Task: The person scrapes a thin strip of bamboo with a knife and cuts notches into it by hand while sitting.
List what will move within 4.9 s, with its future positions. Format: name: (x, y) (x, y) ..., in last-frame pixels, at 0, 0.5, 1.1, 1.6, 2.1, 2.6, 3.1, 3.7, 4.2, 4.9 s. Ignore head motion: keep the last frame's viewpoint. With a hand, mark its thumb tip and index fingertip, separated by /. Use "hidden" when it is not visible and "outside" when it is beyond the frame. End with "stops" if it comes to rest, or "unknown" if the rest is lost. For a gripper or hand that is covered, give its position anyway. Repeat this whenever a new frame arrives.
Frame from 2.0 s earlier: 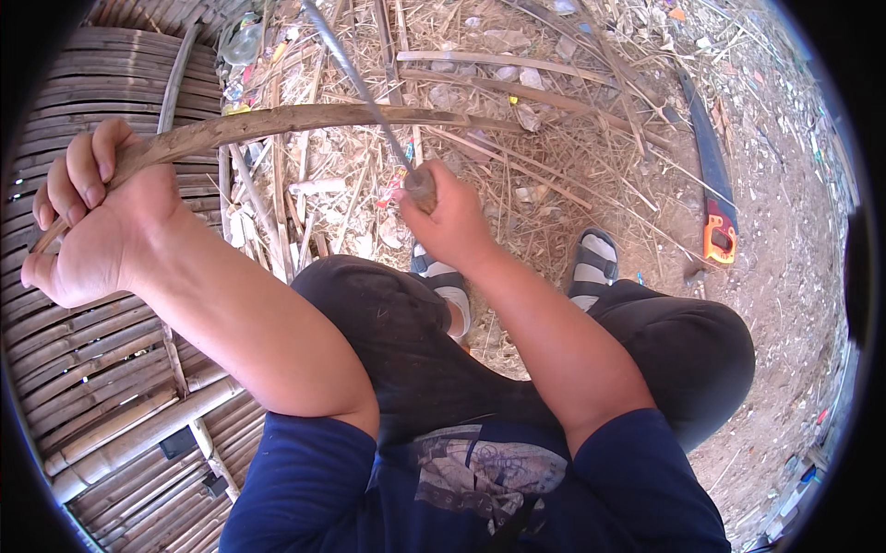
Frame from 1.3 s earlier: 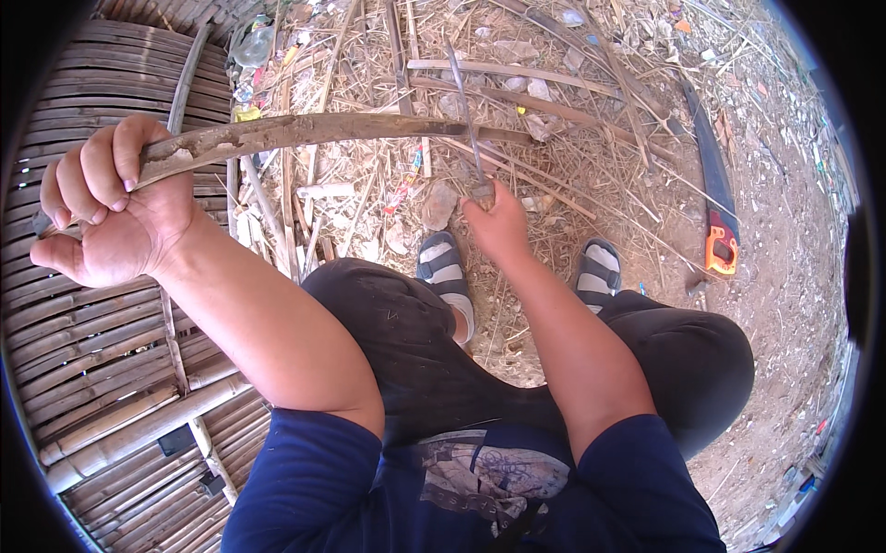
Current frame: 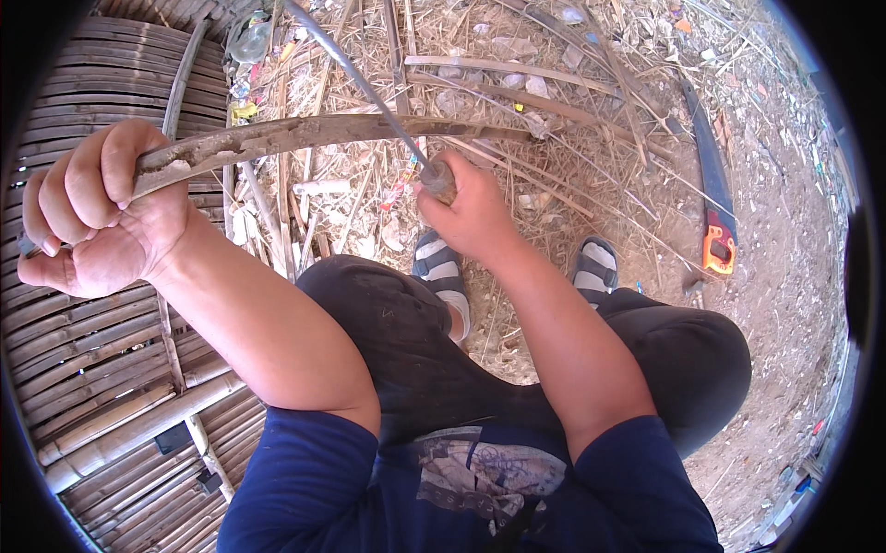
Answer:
machete knife with wooden handle: (383, 108) (428, 115) (409, 110) (394, 109) (427, 109) (453, 120) (427, 118) (393, 126) (444, 132) (499, 147)
left hand: (25, 279)/(59, 251) (25, 268)/(59, 241) (34, 275)/(66, 254) (32, 273)/(65, 255) (37, 287)/(66, 240) (28, 254)/(62, 207) (47, 277)/(73, 203) (45, 259)/(75, 197) (34, 234)/(66, 203) (32, 263)/(75, 231)
right hand: (426, 194)/(437, 175) (454, 197)/(466, 177) (454, 188)/(459, 148) (443, 201)/(444, 171) (458, 194)/(463, 175) (451, 192)/(465, 173) (435, 198)/(452, 188) (424, 205)/(436, 191) (460, 201)/(472, 185) (489, 205)/(500, 191)

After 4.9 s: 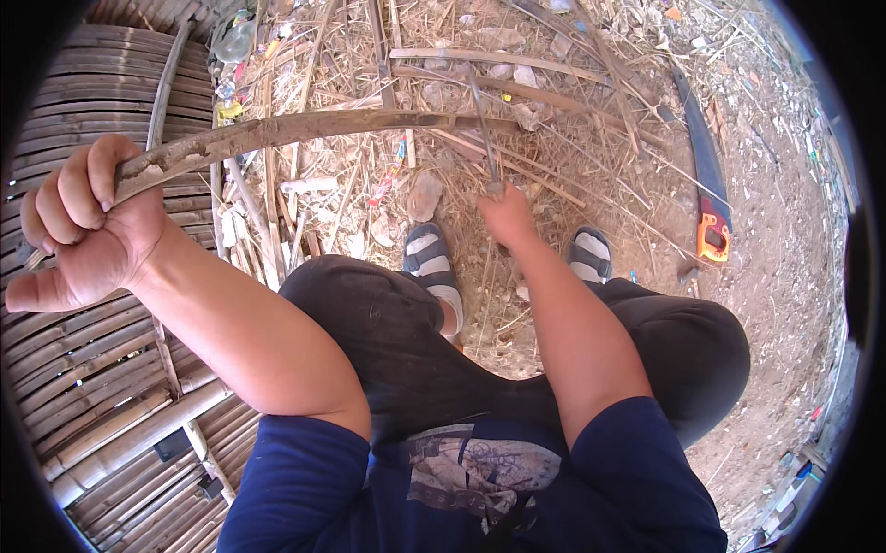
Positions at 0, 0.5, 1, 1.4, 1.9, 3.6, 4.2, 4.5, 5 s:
long bamboo strip: (291, 127) (296, 124) (296, 121) (297, 123) (298, 128) (210, 175) (199, 293) (278, 204) (386, 105)
machete knife with wooden handle: (486, 138) (494, 146) (479, 137) (420, 123) (403, 134) (475, 105) outside outside (714, 53)
left hand: (21, 285)/(59, 248) (16, 251)/(54, 238) (17, 239)/(53, 228) (21, 261)/(53, 205) (28, 260)/(57, 208) (33, 395)/(37, 374) (109, 425)/(111, 417) (108, 403)/(94, 367) (347, 349)/(334, 326)
right hand: (477, 198)/(488, 183) (487, 202)/(497, 190) (477, 204)/(488, 192) (453, 203)/(464, 188) (441, 207)/(456, 189) (479, 188)/(491, 170) (412, 147)/(427, 108) (473, 87)/(469, 56) (622, 91)/(614, 74)

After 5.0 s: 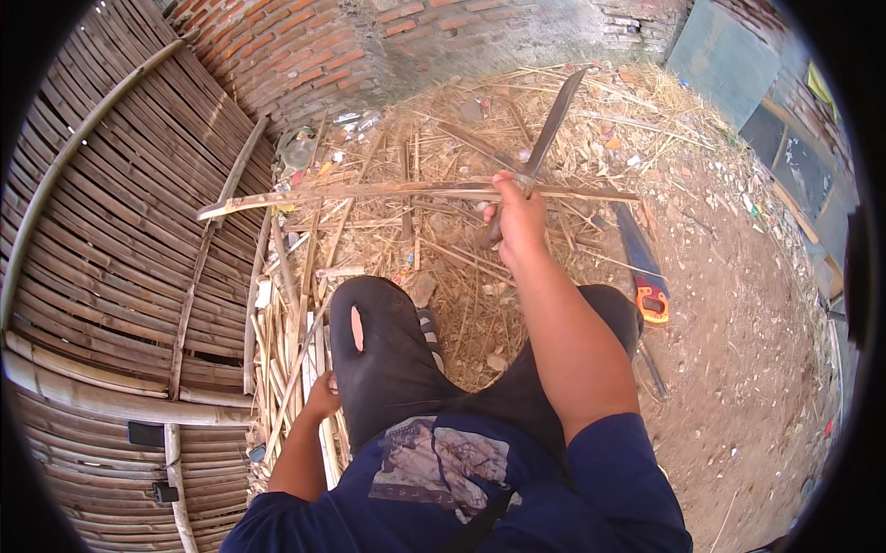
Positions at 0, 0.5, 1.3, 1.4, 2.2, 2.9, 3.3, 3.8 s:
long bamboo strip: (418, 188) (446, 213) (447, 213) (441, 213) (440, 181) (417, 178) (425, 182) (436, 186)
machete knife with wooden handle: (539, 152) (539, 152) (534, 153) (528, 152) (506, 121) (435, 194) (485, 141) (552, 109)
left hand: (347, 389)/(340, 372) (365, 401)/(359, 379) (333, 382)/(328, 369) (320, 364)/(312, 352) (412, 207)/(388, 213) (381, 218)/(366, 229) (386, 222)/(375, 227) (389, 223)/(379, 226)
right hand: (498, 179)/(502, 176) (499, 184)/(504, 182) (497, 185)/(501, 182) (495, 185)/(501, 182) (504, 189)/(521, 173) (499, 200)/(502, 186) (523, 188)/(530, 176) (563, 166)/(576, 162)

